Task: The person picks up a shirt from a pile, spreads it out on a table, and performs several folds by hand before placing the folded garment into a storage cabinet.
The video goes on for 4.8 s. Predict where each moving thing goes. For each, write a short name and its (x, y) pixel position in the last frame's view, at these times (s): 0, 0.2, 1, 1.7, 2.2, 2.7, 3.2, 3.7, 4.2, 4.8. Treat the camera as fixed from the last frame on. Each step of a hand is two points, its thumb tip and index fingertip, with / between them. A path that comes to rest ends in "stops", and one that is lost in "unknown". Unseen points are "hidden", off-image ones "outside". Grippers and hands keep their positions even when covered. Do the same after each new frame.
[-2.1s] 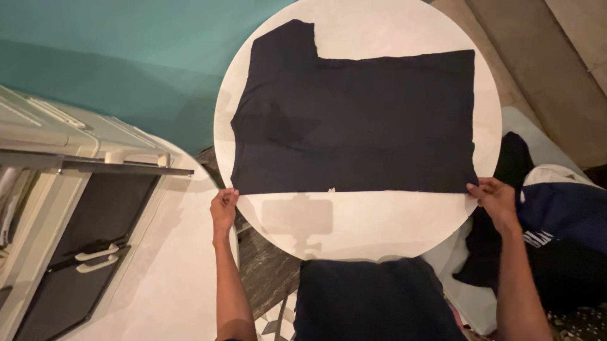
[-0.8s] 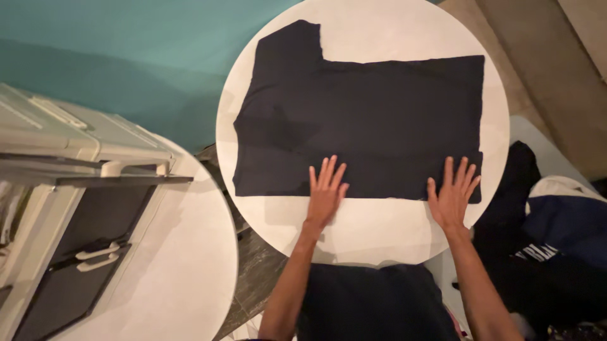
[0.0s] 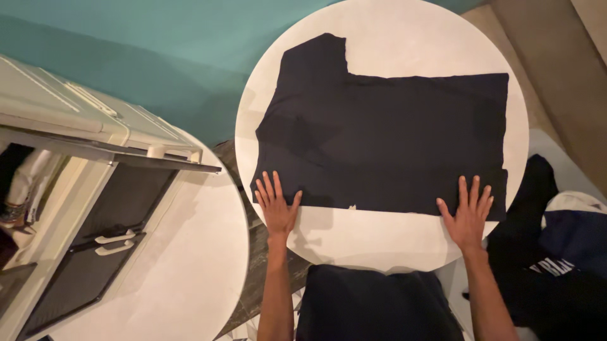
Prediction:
dark navy T-shirt with print: (381, 142) (380, 145) (377, 145) (377, 143) (369, 145) (368, 143) (372, 143) (376, 144) stops
left hand: (302, 193)/(273, 173) (298, 186)/(275, 170) (304, 160)/(301, 167) (277, 139)/(277, 118) (263, 174)/(259, 172) (269, 169)/(265, 164) (284, 167)/(278, 175) (272, 135)/(265, 128) (278, 146)/(270, 143) (276, 146)/(265, 133)
right hand: (439, 202)/(464, 179) (434, 198)/(456, 178) (326, 157)/(313, 164) (307, 165)/(321, 161) (323, 177)/(335, 167) (321, 172)/(332, 164) (322, 153)/(329, 147) (330, 144)/(340, 136) (321, 158)/(327, 155) (323, 145)/(332, 143)

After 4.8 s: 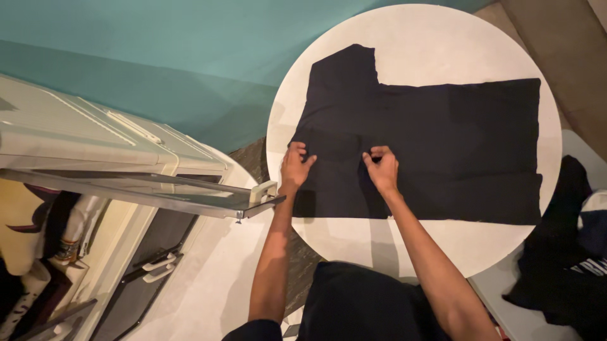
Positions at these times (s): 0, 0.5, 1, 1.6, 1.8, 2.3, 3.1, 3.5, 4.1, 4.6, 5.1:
dark navy T-shirt with print: (415, 152) (415, 149) (414, 149) (411, 147) (410, 148) (409, 149) (408, 148) (409, 149) (410, 168) stops
left hand: (315, 159)/(302, 147) (315, 143)/(307, 138) (309, 176)/(307, 170) (311, 192)/(302, 187) (305, 181)/(298, 172) (303, 171)/(299, 165) (323, 183)/(306, 162) (347, 192)/(337, 171) (351, 214)/(339, 192) (332, 155)/(319, 140) (335, 127)/(325, 112)
right hand: (363, 156)/(371, 153) (363, 148)/(369, 146) (369, 167)/(364, 162) (360, 183)/(370, 176) (363, 174)/(370, 163) (363, 168)/(371, 163) (344, 189)/(354, 162) (447, 202)/(456, 187) (491, 240)/(503, 220) (476, 191)/(482, 176) (511, 147)/(515, 133)

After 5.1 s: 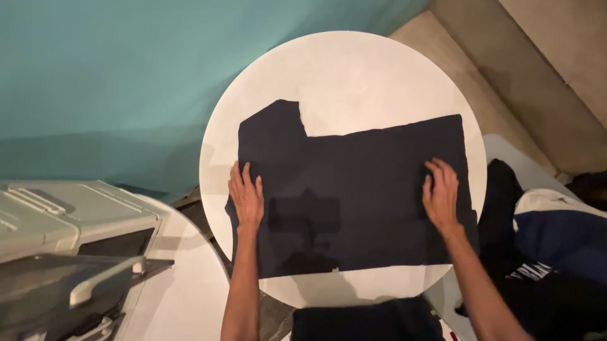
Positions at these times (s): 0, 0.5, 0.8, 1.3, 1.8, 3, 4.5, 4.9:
dark navy T-shirt with print: (349, 201) (349, 201) (351, 198) (353, 198) (355, 209) (352, 228) (343, 232) (349, 225)
left hand: (259, 178)/(247, 165) (265, 158)/(253, 147) (251, 128)/(246, 118) (255, 124)/(249, 114) (247, 189)/(245, 163) (252, 293)/(251, 278) (247, 283)/(247, 275) (239, 249)/(223, 232)
right hand: (426, 178)/(427, 164) (431, 131)/(441, 113) (432, 129)/(440, 110) (438, 131)/(436, 116) (456, 172)/(456, 162) (463, 234)/(454, 219) (287, 281)/(277, 270) (285, 235)/(291, 215)

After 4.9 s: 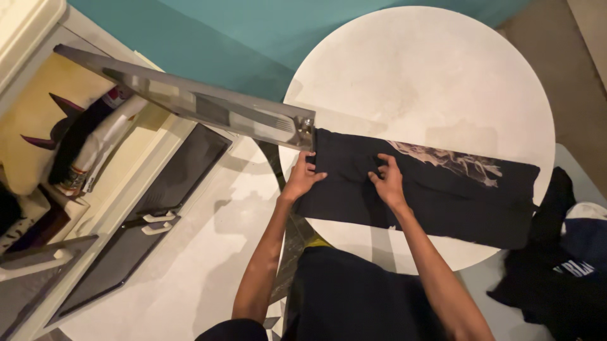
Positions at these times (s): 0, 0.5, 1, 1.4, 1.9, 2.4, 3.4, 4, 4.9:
left hand: (325, 172)/(312, 154) (296, 154)/(293, 153) (311, 136)/(317, 124) (318, 133)/(320, 123) (317, 132)/(319, 125) (328, 171)/(319, 169) (328, 177)/(309, 160) (324, 164)/(322, 152) (343, 166)/(334, 142)
right hand: (370, 172)/(380, 156) (376, 171)/(384, 156) (372, 171)/(377, 158) (342, 189)/(339, 170) (339, 193)/(332, 181) (374, 174)/(382, 170) (377, 173)/(386, 164) (352, 181)/(352, 160) (360, 179)/(369, 156)

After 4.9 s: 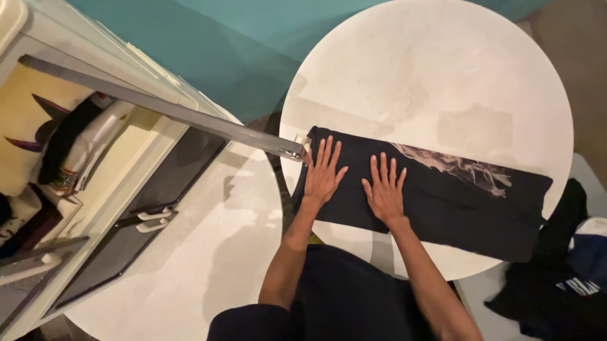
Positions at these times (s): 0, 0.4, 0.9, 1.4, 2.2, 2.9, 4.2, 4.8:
left hand: (346, 168)/(338, 142) (376, 210)/(377, 186) (367, 186)/(371, 169) (377, 170)/(371, 149) (447, 171)/(455, 150) (471, 178)/(478, 149) (474, 234)/(483, 205) (390, 200)/(390, 182)
right hand: (363, 182)/(374, 158) (396, 197)/(402, 179) (443, 204)/(442, 190) (495, 193)/(500, 176) (521, 185)/(526, 166) (560, 190)/(578, 169) (501, 232)/(510, 210) (449, 219)/(450, 198)

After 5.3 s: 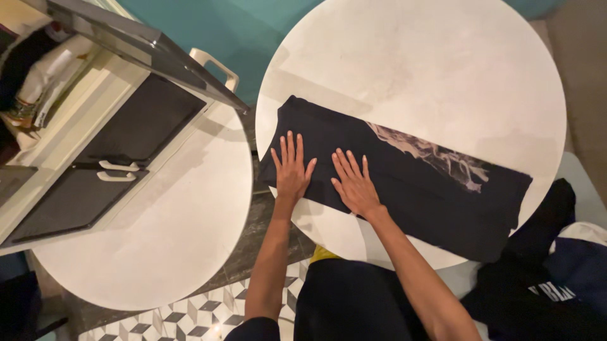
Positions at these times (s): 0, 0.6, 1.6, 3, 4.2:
dark navy T-shirt with print: (391, 177) (391, 177) (380, 169) (363, 159) (362, 159)
left hand: (315, 157)/(299, 134) (329, 109)/(320, 84) (464, 274)/(479, 264) (382, 220)/(376, 213) (379, 211)/(378, 191)
right hand: (334, 179)/(335, 154) (432, 178)/(440, 160) (523, 202)/(540, 187) (451, 146)/(457, 138) (427, 146)/(424, 136)

